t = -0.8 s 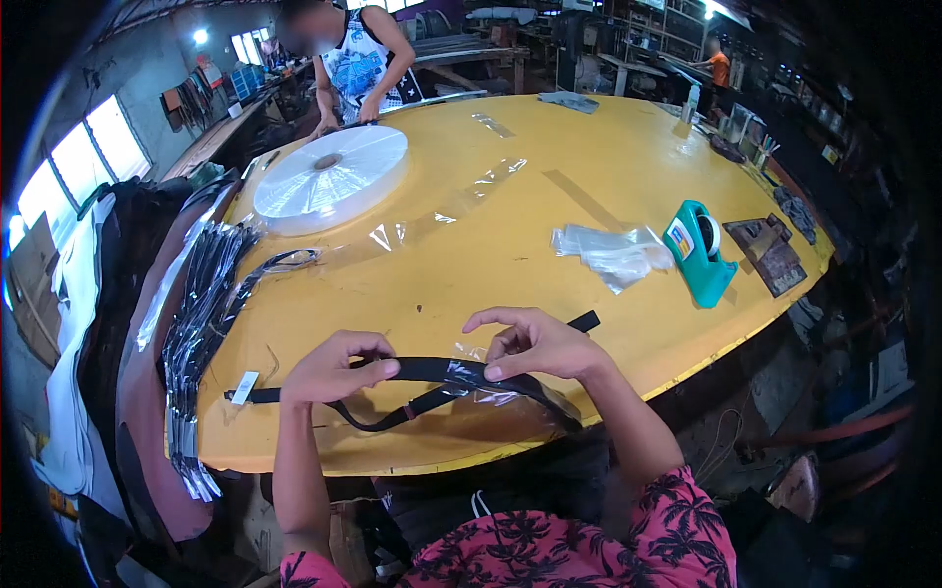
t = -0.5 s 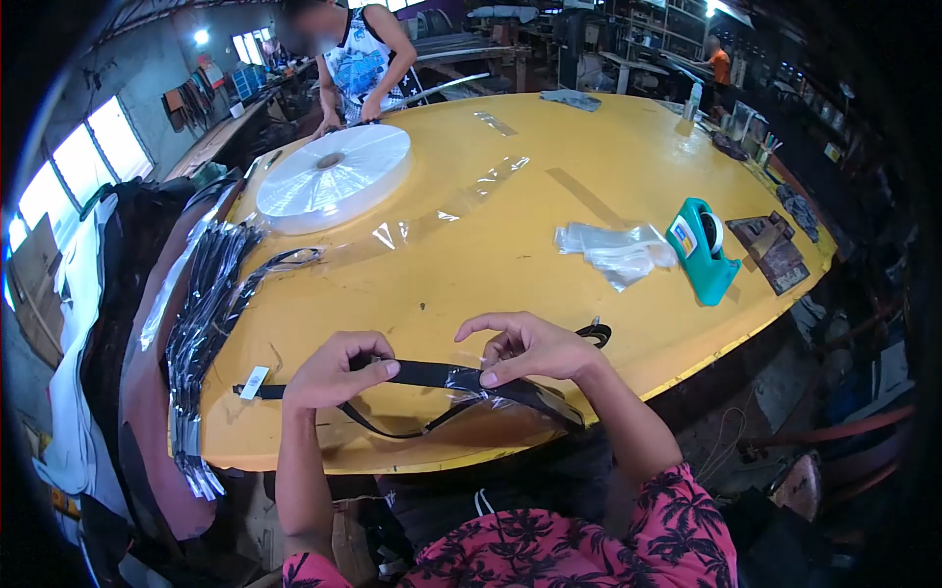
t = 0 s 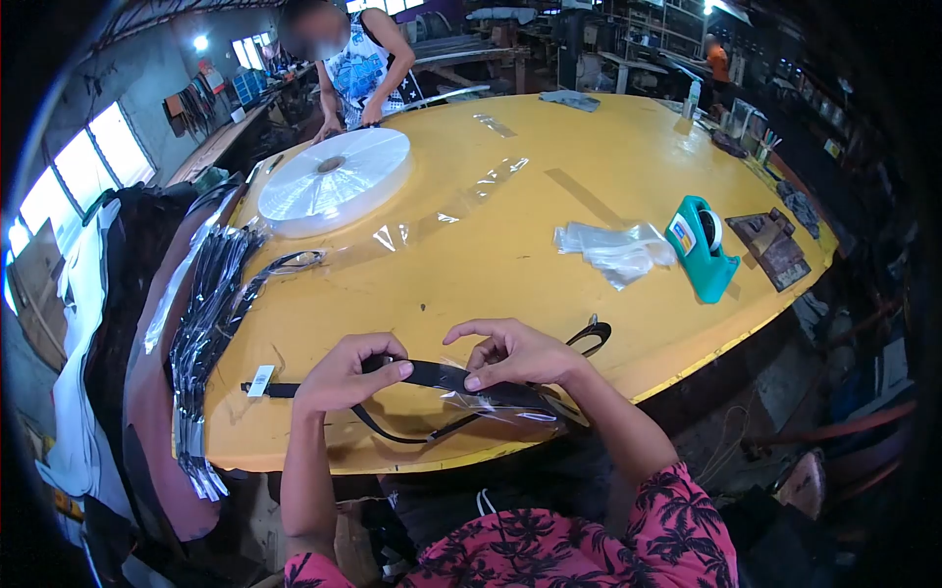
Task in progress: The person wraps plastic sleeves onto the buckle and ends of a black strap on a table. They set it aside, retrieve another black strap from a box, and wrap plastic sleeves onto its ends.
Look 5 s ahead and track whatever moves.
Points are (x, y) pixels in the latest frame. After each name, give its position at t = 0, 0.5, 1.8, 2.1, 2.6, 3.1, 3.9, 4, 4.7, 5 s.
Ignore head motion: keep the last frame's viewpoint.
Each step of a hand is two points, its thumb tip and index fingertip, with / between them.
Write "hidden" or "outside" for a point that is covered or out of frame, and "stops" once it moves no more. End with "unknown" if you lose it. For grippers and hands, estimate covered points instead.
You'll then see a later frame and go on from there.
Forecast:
black Y-shaped strap with white tag: (424, 373) (422, 377) (384, 307) (386, 303) (396, 305) (424, 311) (423, 311) (424, 308) hidden hidden
clear plastic sleeve: (503, 406) (496, 404) (499, 312) (490, 282) (480, 297) (502, 293) (499, 296) (501, 295) hidden hidden
left hand: (408, 368)/(402, 371) (414, 371)/(411, 375) (354, 280)/(347, 305) (362, 283)/(357, 307) (382, 285)/(376, 306) (409, 295)/(401, 307) stops
right hand: (469, 388)/(447, 346) (453, 386)/(434, 345) (615, 318)/(572, 273) (613, 258)/(599, 235) (621, 233)/(631, 224) (534, 464)/(519, 435) outside outside unknown

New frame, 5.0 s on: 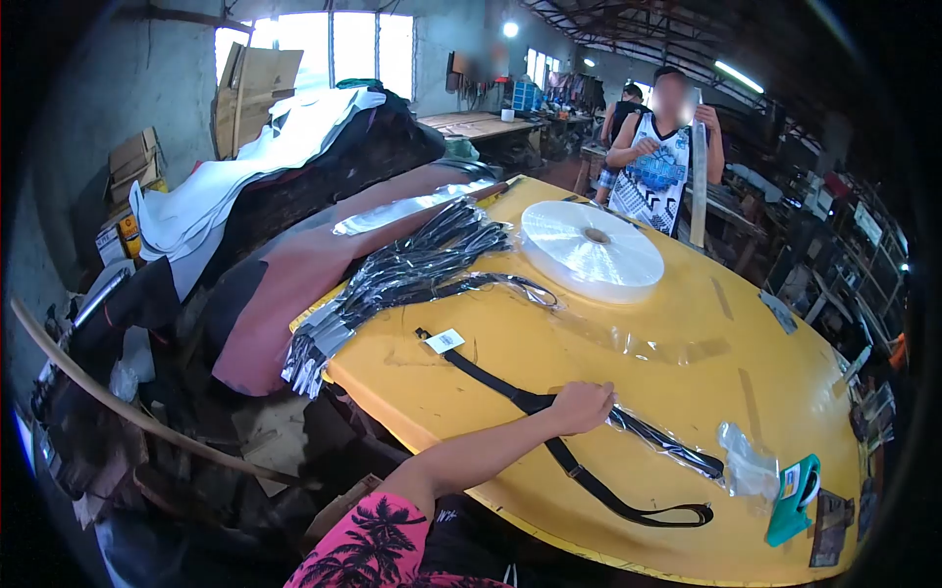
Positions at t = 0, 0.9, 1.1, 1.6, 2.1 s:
black Y-shaped strap with white tag: hidden (601, 405) (599, 402) (584, 407) (574, 402)

